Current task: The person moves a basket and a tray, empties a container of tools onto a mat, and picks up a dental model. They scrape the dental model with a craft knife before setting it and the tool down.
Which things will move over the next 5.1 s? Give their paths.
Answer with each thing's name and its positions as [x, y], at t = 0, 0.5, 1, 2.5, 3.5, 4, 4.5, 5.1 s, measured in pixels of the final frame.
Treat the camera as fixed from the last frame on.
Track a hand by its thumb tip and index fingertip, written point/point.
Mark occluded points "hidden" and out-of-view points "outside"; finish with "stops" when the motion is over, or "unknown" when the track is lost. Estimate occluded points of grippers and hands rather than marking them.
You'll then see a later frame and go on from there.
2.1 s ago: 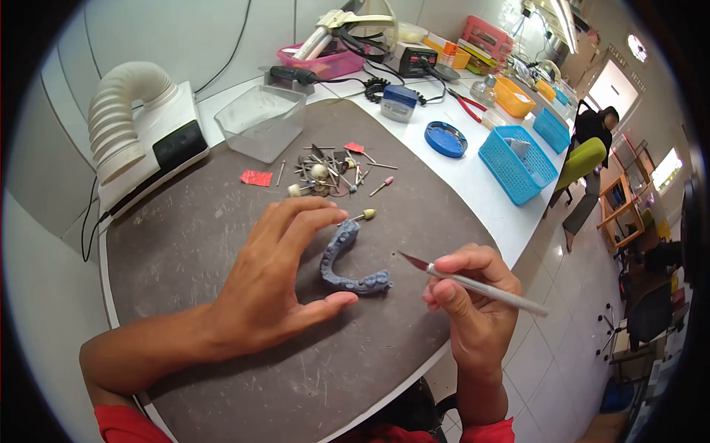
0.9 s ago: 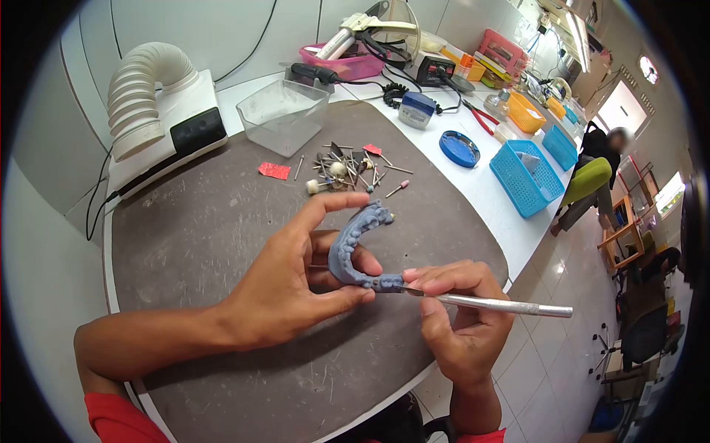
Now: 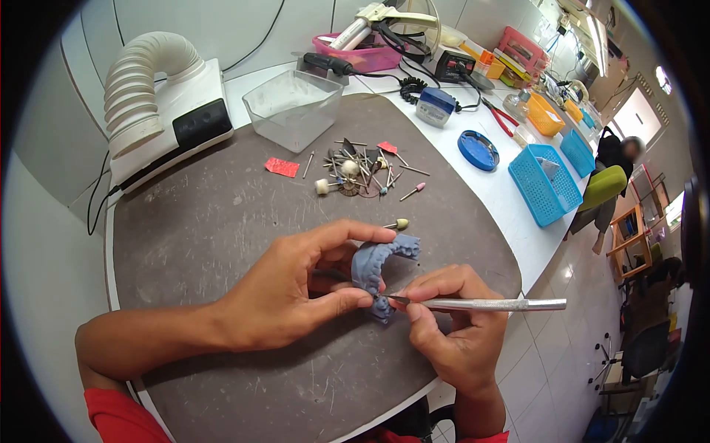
blue-gray dental model: [372, 272] [371, 272] [372, 274] [376, 277] [369, 276] [356, 276] [351, 273] [357, 287]
silver craft knife: [477, 305] [475, 306] [477, 310] [480, 323] [472, 302] [476, 313] [472, 310] [499, 341]
left hand: [371, 306]/[388, 237] [369, 305]/[387, 238] [370, 308]/[386, 239] [370, 315]/[393, 244] [364, 318]/[385, 242] [367, 318]/[398, 235] [370, 323]/[373, 267] [364, 329]/[378, 278]
right hand: [406, 310]/[412, 293] [406, 311]/[409, 294] [405, 311]/[408, 299] [406, 316]/[407, 302] [406, 310]/[406, 296] [412, 318]/[412, 299] [427, 317]/[423, 292] [459, 336]/[466, 313]

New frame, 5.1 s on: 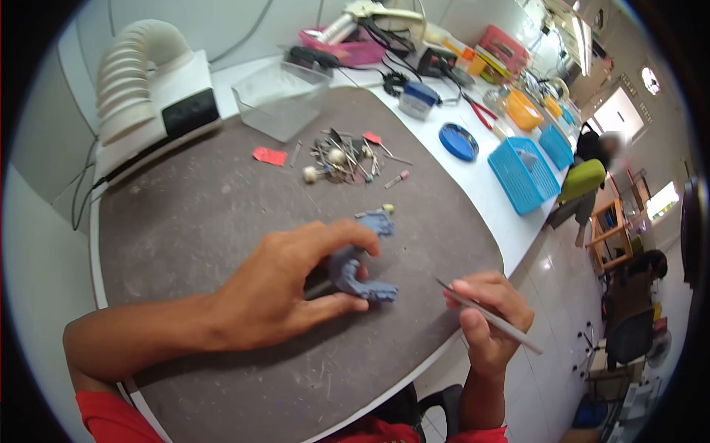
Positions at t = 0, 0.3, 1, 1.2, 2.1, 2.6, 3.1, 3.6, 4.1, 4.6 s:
blue-gray dental model: [349, 268] [349, 264] [331, 283] [332, 276] [348, 280] [357, 289] [366, 296] [360, 296] [351, 298] [340, 288]
silver craft knife: [488, 316] [454, 329] [482, 318] [474, 325] [455, 335] [427, 372] [461, 305] [461, 317] [454, 330] [441, 352]
left hand: [357, 310]/[369, 258] [343, 297]/[349, 273] [338, 314]/[346, 221] [341, 300]/[359, 211] [346, 309]/[376, 218] [353, 312]/[387, 232] [349, 322]/[392, 250] [350, 323]/[382, 246] [359, 323]/[364, 244] [361, 315]/[331, 230]
right hand: [449, 313]/[455, 291] [434, 314]/[439, 298] [420, 324]/[432, 305] [398, 316]/[411, 300] [383, 310]/[394, 297] [386, 331]/[379, 308] [384, 315]/[394, 302] [392, 313]/[396, 309] [387, 316]/[394, 315] [378, 322]/[389, 309]

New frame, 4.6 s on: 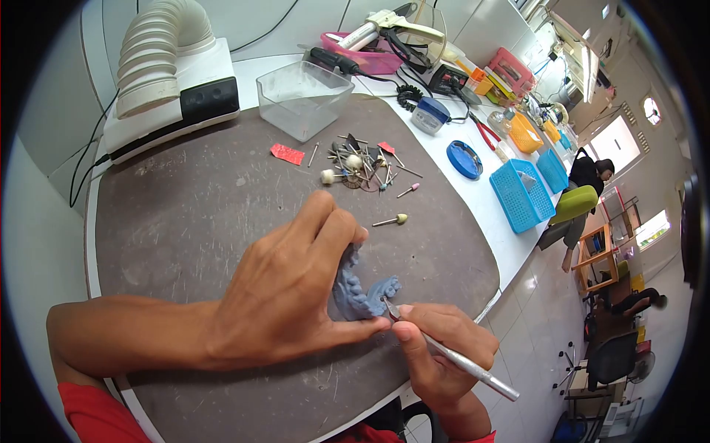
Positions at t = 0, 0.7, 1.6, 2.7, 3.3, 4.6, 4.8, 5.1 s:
blue-gray dental model: [355, 291] [351, 286] [365, 277] [365, 277] [386, 283] [386, 257] stops
silver craft knife: [451, 354] [442, 353] [453, 338] hidden [431, 314] [489, 316] [485, 316] [483, 318]
left hand: [373, 318]/[355, 234] [364, 311]/[344, 237] [355, 312]/[361, 295] [357, 309]/[365, 301] [355, 310]/[375, 297] [377, 300]/[388, 244] [381, 302]/[385, 245] [382, 306]/[383, 244]
right hand: [393, 325]/[404, 313] [390, 327]/[399, 303] [429, 340]/[444, 321] outside [379, 322]/[397, 298] [418, 307]/[439, 287] [415, 306]/[432, 291] [409, 309]/[428, 293]

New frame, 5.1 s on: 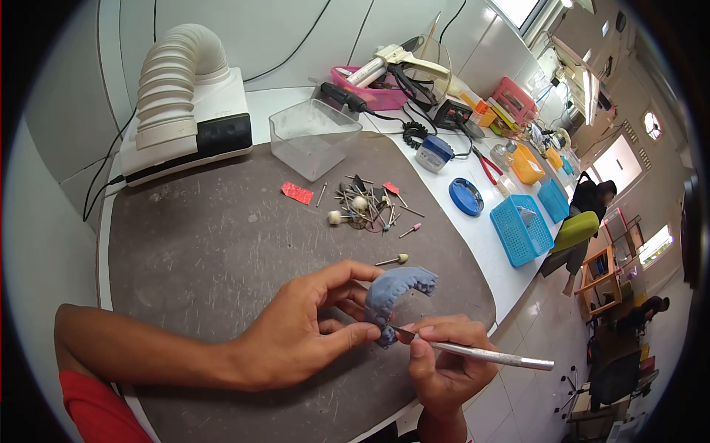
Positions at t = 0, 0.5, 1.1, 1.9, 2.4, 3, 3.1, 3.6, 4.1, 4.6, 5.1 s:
blue-gray dental model: [386, 296] [388, 295] [389, 296] [388, 297] [387, 298] [392, 312] [390, 318] [391, 332] [389, 326] stops
silver craft knife: [474, 352] [467, 362] [461, 368] [456, 375] [454, 376] [473, 370] [476, 371] [480, 367] [474, 356] [472, 325] [470, 327]
left hand: [381, 340]/[385, 283] [378, 334]/[390, 285] [381, 335]/[389, 285] [383, 333]/[387, 289] [383, 335]/[388, 290] [380, 342]/[401, 300] [379, 343]/[402, 303] [381, 363]/[405, 315] [374, 354]/[404, 323] unknown
right hand: [406, 343]/[424, 329] [402, 340]/[419, 332] [403, 345]/[417, 337] [400, 345]/[419, 338] [402, 343]/[418, 341] [411, 357]/[417, 349] [412, 357]/[416, 352] [418, 370]/[407, 357] [415, 361]/[409, 349] [420, 344]/[435, 322] [419, 352]/[440, 326]

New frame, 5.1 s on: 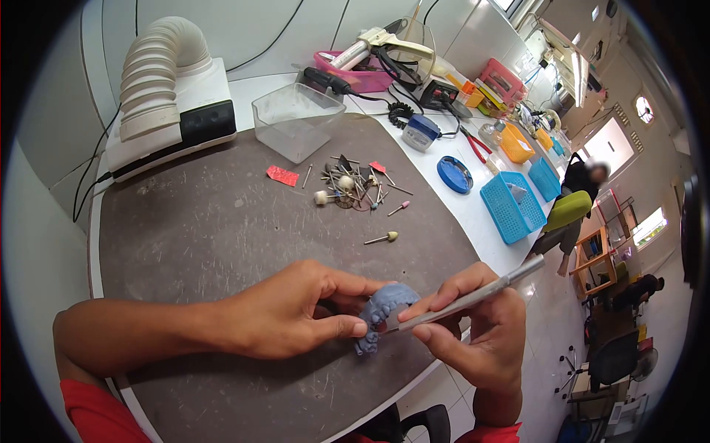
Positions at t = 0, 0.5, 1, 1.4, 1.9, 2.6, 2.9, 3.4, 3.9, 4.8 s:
blue-gray dental model: [379, 307] [365, 293] [367, 294] [361, 286] [372, 290] [377, 295] [380, 298] [386, 306] [381, 292] [361, 299]
silver craft knife: [464, 301] [493, 337] [473, 363] [486, 352] [466, 349] [460, 359] [455, 372] [465, 329] [463, 356] [471, 363]
left hand: [365, 338]/[394, 301] [365, 331]/[388, 261] [358, 325]/[378, 250] [349, 318]/[379, 256] [351, 322]/[390, 264] [350, 323]/[396, 270] [350, 326]/[398, 273] [350, 333]/[398, 277] [356, 331]/[389, 261] [343, 334]/[379, 289]
right hand: [413, 329]/[433, 302] [471, 328]/[483, 318] [463, 359]/[468, 349] [462, 358]/[460, 338] [413, 338]/[421, 331] [401, 344]/[413, 336] [396, 347]/[412, 342] [420, 324]/[415, 331] [433, 333]/[428, 344] [442, 345]/[461, 335]

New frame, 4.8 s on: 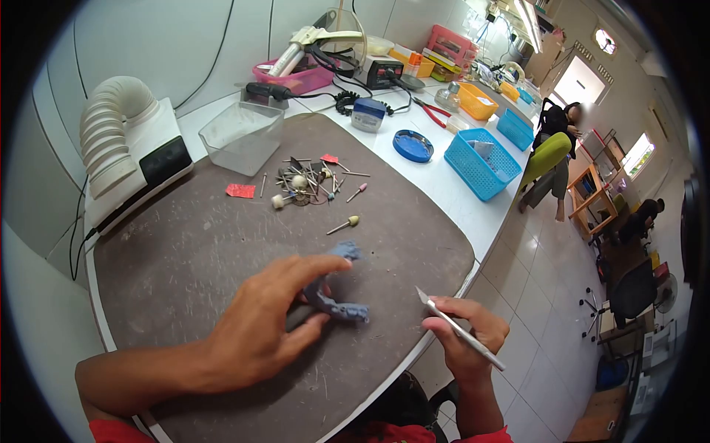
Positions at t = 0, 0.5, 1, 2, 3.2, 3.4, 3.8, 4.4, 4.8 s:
blue-gray dental model: [327, 288] [315, 286] [320, 295] [333, 311] [329, 278] [329, 274] [330, 274] [331, 277] [337, 282]
silver craft knife: [460, 330] [449, 350] [401, 314] [388, 313] [407, 301] [436, 314] [437, 340] [436, 292] [425, 263]
left hand: [319, 325]/[341, 274] [323, 320]/[324, 294] [327, 321]/[324, 311] [334, 344]/[332, 338] [337, 318]/[333, 239] [329, 314]/[334, 237] [322, 312]/[336, 239] [327, 314]/[337, 245] [330, 321]/[344, 246]
right hand: [425, 318]/[443, 303] [434, 349]/[431, 328] [365, 343]/[376, 316] [362, 345]/[369, 319] [366, 318]/[378, 293] [393, 317]/[401, 297] [423, 330]/[419, 314] [371, 310]/[381, 297] [371, 298]/[375, 291]

